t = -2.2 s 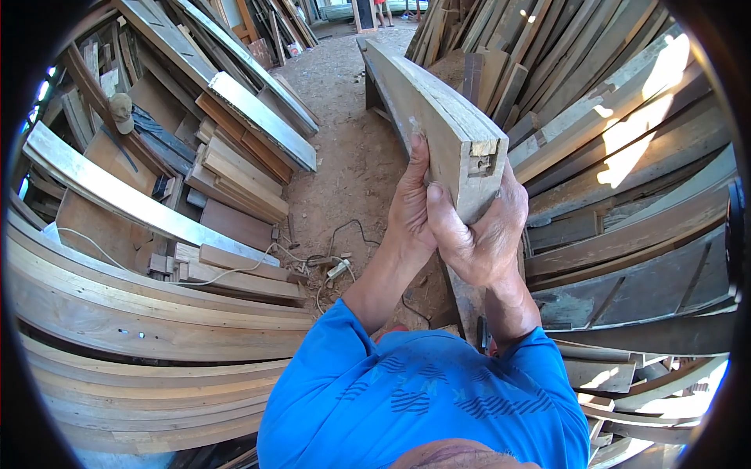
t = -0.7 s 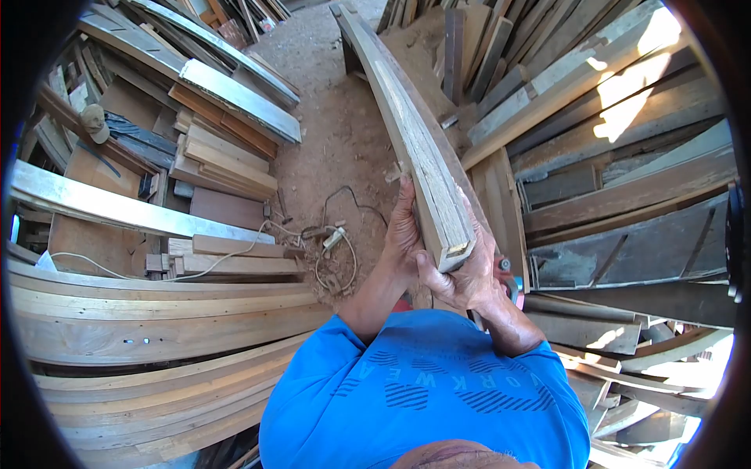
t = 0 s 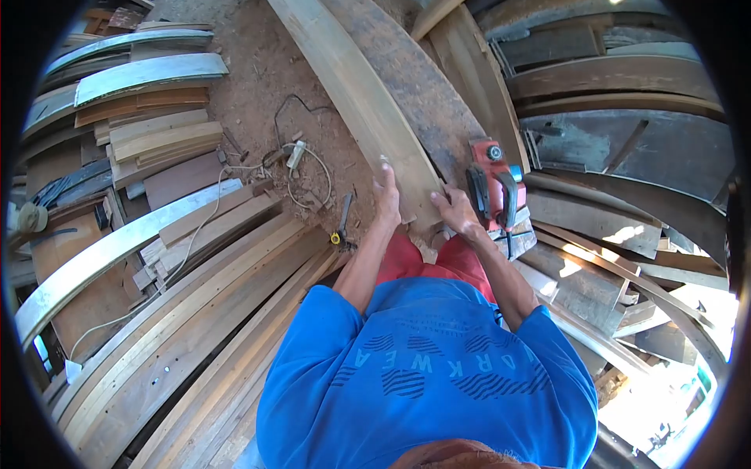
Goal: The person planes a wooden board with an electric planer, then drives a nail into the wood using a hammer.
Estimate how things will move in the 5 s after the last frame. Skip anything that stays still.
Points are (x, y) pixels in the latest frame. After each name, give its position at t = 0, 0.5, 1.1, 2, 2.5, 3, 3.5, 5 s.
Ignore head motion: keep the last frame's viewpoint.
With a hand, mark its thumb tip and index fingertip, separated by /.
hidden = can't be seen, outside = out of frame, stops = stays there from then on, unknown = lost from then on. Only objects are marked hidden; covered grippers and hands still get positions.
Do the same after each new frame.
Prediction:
long wooden board with notched end: (358, 94) (373, 105) (404, 100) (416, 109) (397, 77) stops
red electric planer: (494, 184) (494, 183) (502, 195) (518, 199) (521, 202) (516, 199) (513, 202) (509, 206)
left hand: (383, 163)/(390, 163) (394, 172)/(394, 177) (418, 163)/(425, 165) (428, 168)/(412, 167) (432, 185)/(419, 185) (416, 189)/(412, 184) (391, 221)/(392, 224) (412, 239)/(408, 228)
right hand: (435, 196)/(439, 193) (498, 202)/(501, 195) (514, 202)/(504, 205) (522, 214)/(518, 220) (529, 209)/(523, 220) (521, 205)/(517, 216) (518, 205)/(514, 219) (416, 235)/(411, 242)

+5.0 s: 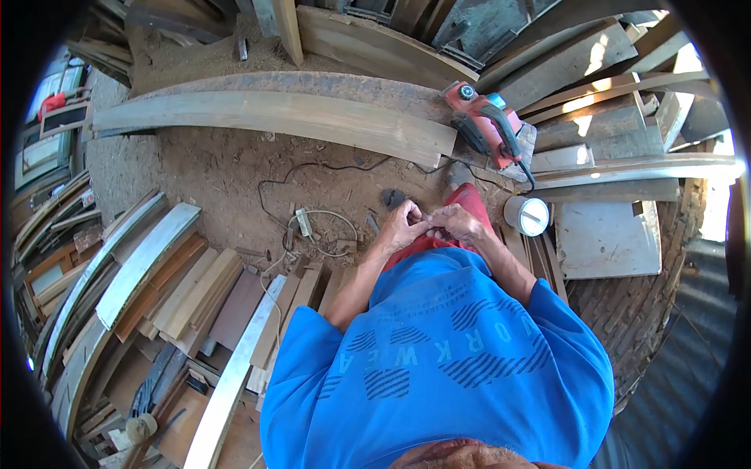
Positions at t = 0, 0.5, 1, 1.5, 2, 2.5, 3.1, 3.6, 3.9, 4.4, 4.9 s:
long wooden board with notched end: (276, 114) (276, 114) (276, 114) (294, 115) (290, 116) (291, 85) (286, 82) (288, 108) (296, 119) (295, 123) (294, 126)
left hand: (428, 224)/(418, 218) (440, 219)/(438, 192) (404, 167)/(402, 126) (353, 137)/(385, 122) (346, 139)/(379, 120) (369, 114)/(377, 94) (369, 115)/(378, 91) (351, 124)/(367, 113) (349, 135)/(371, 118) (350, 137)/(372, 120) (350, 143)/(377, 125)
right hand: (428, 219)/(429, 228) (441, 215)/(437, 222) (437, 188)/(438, 199) (431, 158)/(429, 164) (503, 142)/(516, 131) (498, 136)/(508, 133) stops

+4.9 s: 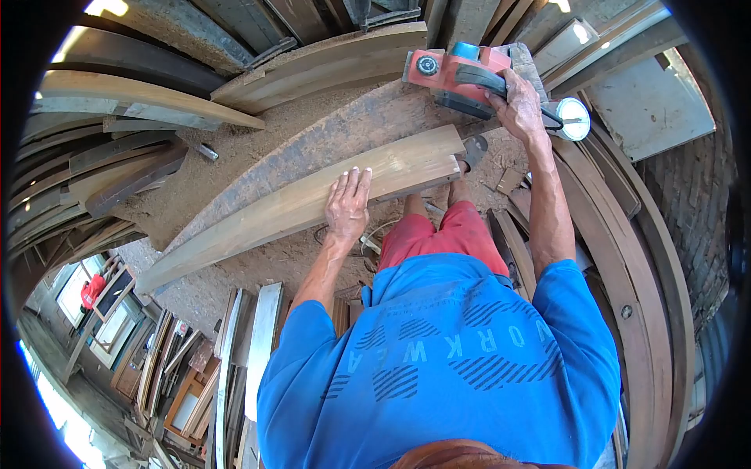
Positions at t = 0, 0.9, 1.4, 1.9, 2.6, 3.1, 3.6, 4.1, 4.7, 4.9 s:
long wooden board with notched end: (299, 203) (305, 207) (307, 206) (308, 206) (303, 205) (305, 203) (303, 205) (304, 193) (312, 187) (319, 184)
red electric planer: (460, 77) (461, 79) (461, 80) (460, 79) (460, 79) (460, 78) (460, 77) (459, 76) (555, 130) (575, 164)
left hand: (356, 200)/(367, 169) (364, 201)/(374, 175) (363, 202)/(375, 174) (361, 206)/(374, 172) (358, 207)/(372, 167) (358, 204)/(370, 165) (359, 205)/(374, 167) (364, 187)/(374, 153) (405, 179)/(423, 140) (408, 179)/(428, 140)
right hand: (492, 91)/(498, 80) (489, 92)/(497, 79) (490, 91)/(497, 80) (489, 93)/(497, 78) (489, 92)/(497, 79) (491, 92)/(498, 78) (490, 92)/(498, 79) (486, 93)/(491, 78) (565, 153)/(570, 145) (580, 176)/(582, 174)

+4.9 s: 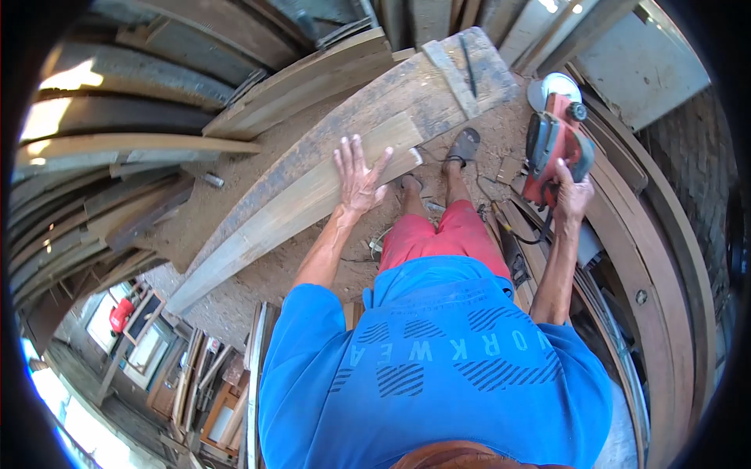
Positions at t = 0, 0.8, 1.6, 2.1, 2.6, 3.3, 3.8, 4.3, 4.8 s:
long wooden board with notched end: (293, 208) (330, 176) (307, 192) (288, 213) (309, 197) (326, 185) (326, 188) (350, 165) (369, 127)
red electric planer: (555, 147) (511, 124) (507, 119) stops
left hand: (382, 188)/(390, 148) (387, 180)/(394, 145) (384, 182)/(383, 151) (385, 186)/(380, 151) (386, 185)/(379, 152) (383, 182)/(382, 148) (336, 226)/(337, 201) (339, 191)/(358, 195) (344, 167)/(366, 153)
right hand: (559, 159)/(563, 156) (514, 132)/(518, 130) (484, 159)/(483, 162) (445, 188)/(446, 191) (422, 240)/(428, 232) (411, 283)/(407, 282) (361, 299)/(362, 298) (341, 301)/(340, 299) (344, 301)/(344, 298)

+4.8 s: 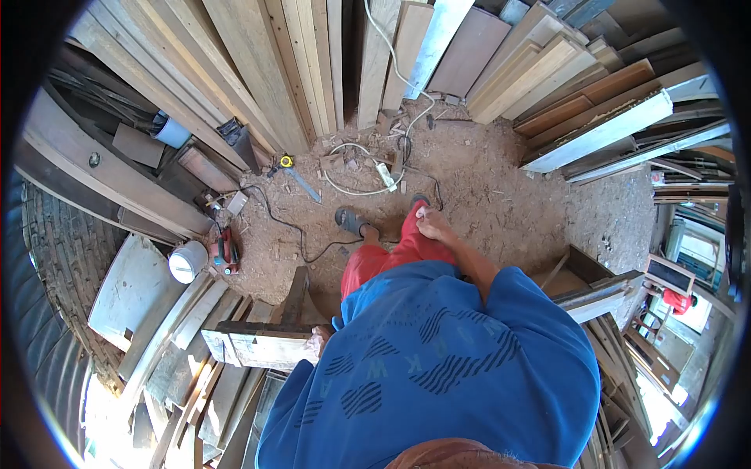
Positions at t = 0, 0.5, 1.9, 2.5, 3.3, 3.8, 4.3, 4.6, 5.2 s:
long wooden board with notched end: (284, 351) (344, 356) (344, 353) (344, 353) (334, 356) (328, 357) (303, 355) (288, 355) (289, 365)
wooden-handled hammer: (448, 120) (448, 120) (452, 133) (395, 197) (262, 302) (267, 350) (227, 334) (204, 348) (240, 388)
left hand: (319, 332)/(299, 333) (324, 337)/(306, 340) (405, 223)/(391, 221) (393, 213)/(388, 207) (291, 357)/(293, 363) (291, 358)/(291, 363) (274, 361)/(276, 365) (272, 361)/(275, 366) (278, 366)/(280, 363)
right hand: (417, 220)/(419, 218) (456, 177)/(458, 178) (443, 129)/(447, 130) (390, 207)/(389, 211) (258, 297)/(263, 299) (273, 344)/(274, 345) (239, 331)/(246, 326) (218, 346)/(225, 338) (256, 385)/(256, 374)

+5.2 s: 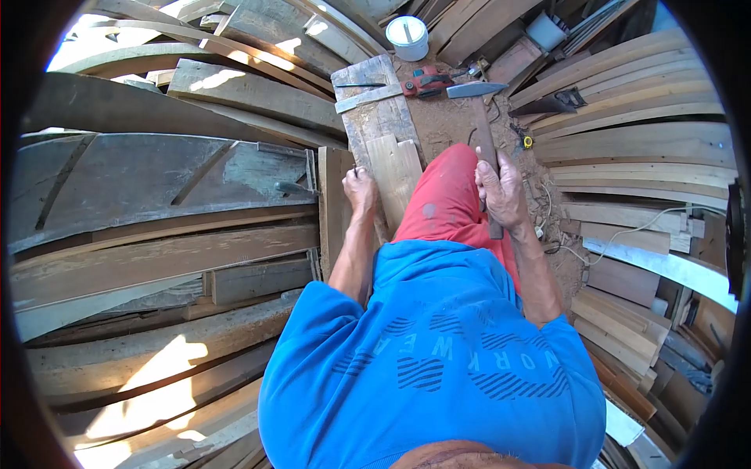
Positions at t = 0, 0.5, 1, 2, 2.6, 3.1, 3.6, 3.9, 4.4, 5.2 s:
wooden-handled hammer: (485, 135) (434, 124) (419, 119) (410, 112) (422, 124) (453, 136) (450, 127) (423, 146) (440, 131) (457, 145)
small metal nail: (356, 171) (372, 148) (378, 148) (390, 145) (391, 141) (391, 142) (390, 140) (395, 145) (401, 145) (408, 141)
left hand: (362, 169)/(361, 170) (378, 148)/(380, 143) (385, 150)/(386, 148) (394, 148)/(392, 150) (392, 146)/(388, 149) (394, 150)/(390, 153) (394, 146)/(394, 146) (397, 149)/(396, 148) (400, 150)/(399, 150) (408, 147)/(404, 145)
right hand: (482, 161)/(476, 157) (441, 173)/(441, 149) (434, 155)/(433, 115) (423, 145)/(418, 109) (433, 148)/(434, 123) (460, 158)/(460, 141) (457, 157)/(459, 133) (442, 163)/(438, 137) (447, 159)/(452, 132) (456, 165)/(454, 153)

